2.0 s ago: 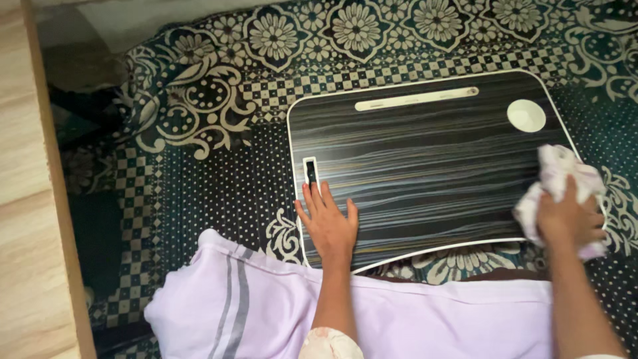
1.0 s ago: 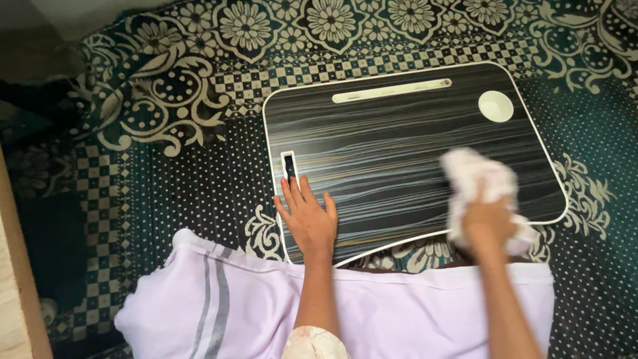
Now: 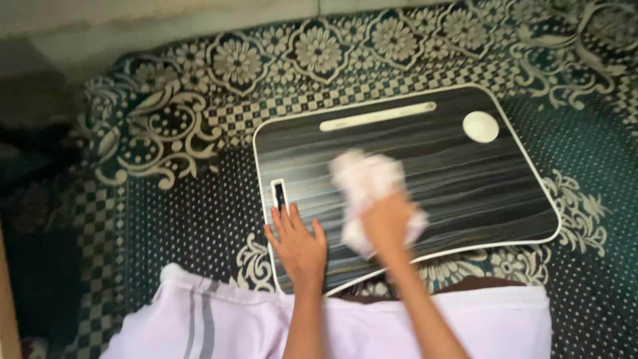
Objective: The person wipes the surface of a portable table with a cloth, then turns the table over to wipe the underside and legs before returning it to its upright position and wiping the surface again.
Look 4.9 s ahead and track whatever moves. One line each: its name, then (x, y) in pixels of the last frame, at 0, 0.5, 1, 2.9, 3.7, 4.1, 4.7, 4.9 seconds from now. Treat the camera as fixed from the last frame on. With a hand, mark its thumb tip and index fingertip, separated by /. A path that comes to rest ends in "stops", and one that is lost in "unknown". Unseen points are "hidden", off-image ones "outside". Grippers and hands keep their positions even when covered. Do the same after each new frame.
white and pink cloth: (375, 201) (515, 184) (505, 138) (509, 149) (321, 187) (470, 134) (310, 151) (430, 147)
left hand: (314, 222)/(292, 207) (309, 228)/(290, 212) (316, 225)/(294, 207) (314, 224)/(292, 207) (315, 226)/(293, 209) (322, 227)/(298, 209) (327, 225)/(302, 208) (302, 215)/(271, 211)
right hand: (397, 220)/(396, 192) (478, 186)/(482, 159) (483, 137)/(489, 114) (501, 153)/(503, 134) (318, 195)/(306, 171) (458, 125)/(484, 114) (289, 164)/(286, 137) (418, 148)/(430, 128)

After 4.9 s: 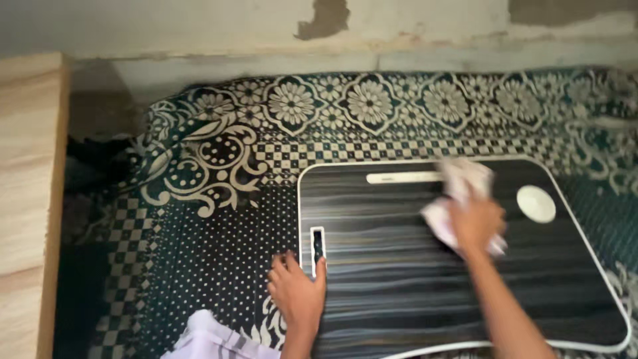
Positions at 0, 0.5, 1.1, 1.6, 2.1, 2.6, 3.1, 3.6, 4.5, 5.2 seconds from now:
white and pink cloth: (465, 205) (404, 182) (329, 175) (489, 231) (370, 210) (498, 250) (326, 313) (320, 217) (324, 228) (326, 284)
left hand: (319, 261)/(287, 252) (315, 251)/(300, 260) (317, 251)/(302, 259) (313, 253)/(298, 262) (316, 255)/(300, 262) (307, 268)/(289, 269) (261, 283)/(287, 266) (297, 283)/(312, 272) (322, 282)/(304, 280) (287, 277)/(314, 277)
right hand: (451, 204)/(467, 185) (391, 176)/(407, 158) (314, 178)/(315, 151) (477, 241)/(491, 227) (352, 212)/(357, 190) (482, 249)/(502, 232) (319, 329)/(319, 296) (303, 220)/(302, 192) (312, 236)/(306, 208) (317, 301)/(308, 271)

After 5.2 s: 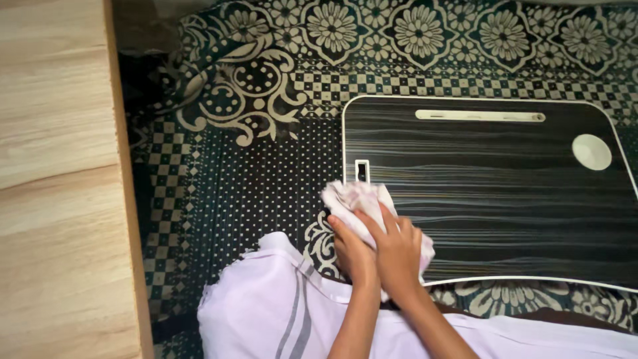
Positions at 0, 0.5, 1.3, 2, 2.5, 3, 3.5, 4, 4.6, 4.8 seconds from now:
white and pink cloth: (375, 226) (376, 191) (396, 165) (399, 248) (372, 175) (373, 221) (368, 185) (367, 192) (384, 242) (387, 234)
left hand: (332, 217)/(354, 223) (330, 226)/(348, 219) (341, 217)/(348, 213) (353, 217)/(352, 213) (338, 215)/(349, 213) (330, 218)/(353, 208) (326, 214)/(345, 207) (342, 211)/(340, 206) (329, 216)/(352, 220) (332, 218)/(355, 220)
right hand: (363, 242)/(358, 212) (364, 198)/(362, 167) (379, 167)/(388, 140) (384, 262)/(383, 227) (358, 182)/(358, 152) (358, 231)/(358, 200) (352, 193)/(355, 162) (352, 205)/(353, 175) (368, 258)/(366, 227) (373, 251)/(371, 219)

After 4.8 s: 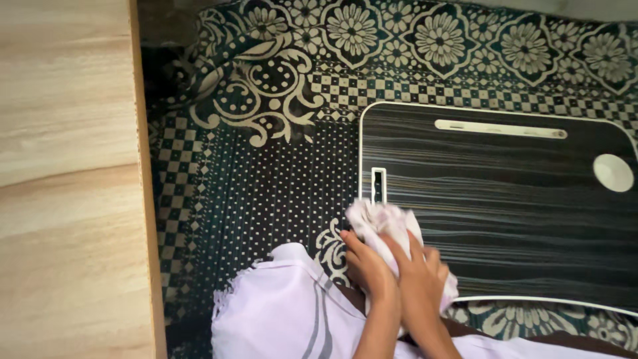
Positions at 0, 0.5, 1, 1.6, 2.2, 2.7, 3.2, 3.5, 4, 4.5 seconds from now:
white and pink cloth: (401, 251) (382, 174) (391, 234) (387, 144) (399, 132) (401, 127) (407, 226) (520, 223) (491, 233) (516, 241)
left hand: (343, 232)/(365, 233) (341, 229)/(355, 221) (344, 230)/(364, 232) (346, 228)/(358, 219) (348, 228)/(356, 218) (353, 223)/(353, 218) (364, 223)/(349, 220) (398, 224)/(360, 202) stops
right hand: (384, 268)/(384, 235) (366, 181)/(370, 153) (374, 246)/(372, 215) (375, 153)/(377, 129) (380, 129)/(394, 110) (384, 123)/(399, 103) (410, 249)/(395, 218) (500, 215)/(524, 208) (468, 227)/(484, 206) (496, 232)/(520, 217)

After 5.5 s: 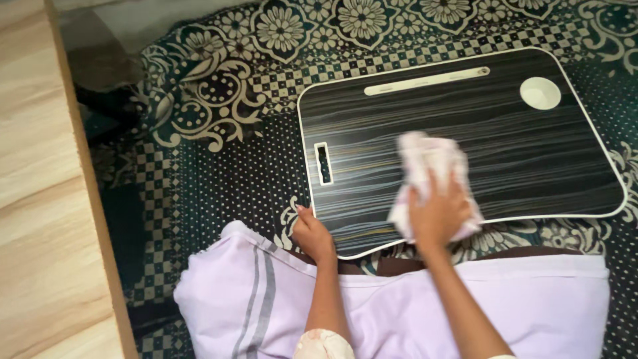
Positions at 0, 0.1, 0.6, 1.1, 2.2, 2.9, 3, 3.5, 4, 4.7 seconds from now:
white and pink cloth: (435, 187) (397, 197) (511, 181) (364, 214) (358, 221) (392, 202) (353, 210) (495, 166) (357, 218) (389, 210)
left hand: (300, 207)/(316, 210) (300, 206)/(313, 208) (303, 205)/(313, 218) (303, 208)/(311, 220) (303, 207)/(309, 213) (303, 205)/(313, 223) stops
right hand: (412, 189)/(432, 169) (372, 202)/(385, 178) (490, 183)/(510, 166) (350, 230)/(351, 203) (354, 233)/(343, 211) (377, 209)/(382, 185) (343, 227)/(339, 200) (473, 166)/(495, 151) (360, 229)/(357, 197) (376, 225)/(377, 199)

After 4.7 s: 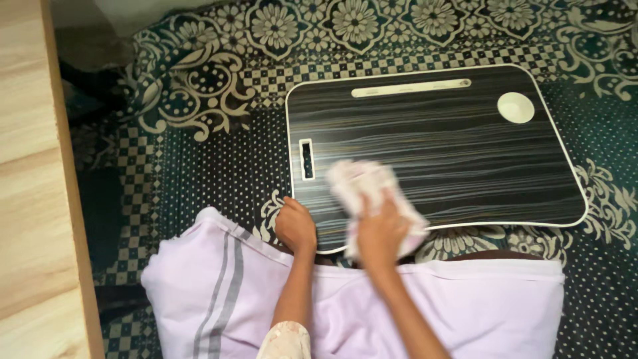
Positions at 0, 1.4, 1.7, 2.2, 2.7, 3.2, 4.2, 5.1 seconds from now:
white and pink cloth: (375, 207) (437, 163) (553, 186) (321, 147) (529, 161) (373, 200) (408, 193) (425, 175)
left hand: (288, 197)/(297, 216) (329, 198)/(310, 178) (342, 199)/(322, 170) (345, 204)/(319, 174) (342, 197)/(315, 171) (343, 201)/(318, 174) (332, 187)/(320, 167) (334, 185)/(317, 162)
right hand: (362, 221)/(364, 196) (432, 175)/(440, 152) (497, 170)/(517, 156) (309, 166)/(306, 144) (498, 161)/(521, 150) (370, 218)/(365, 189) (405, 206)/(405, 182) (419, 188)/(426, 155)

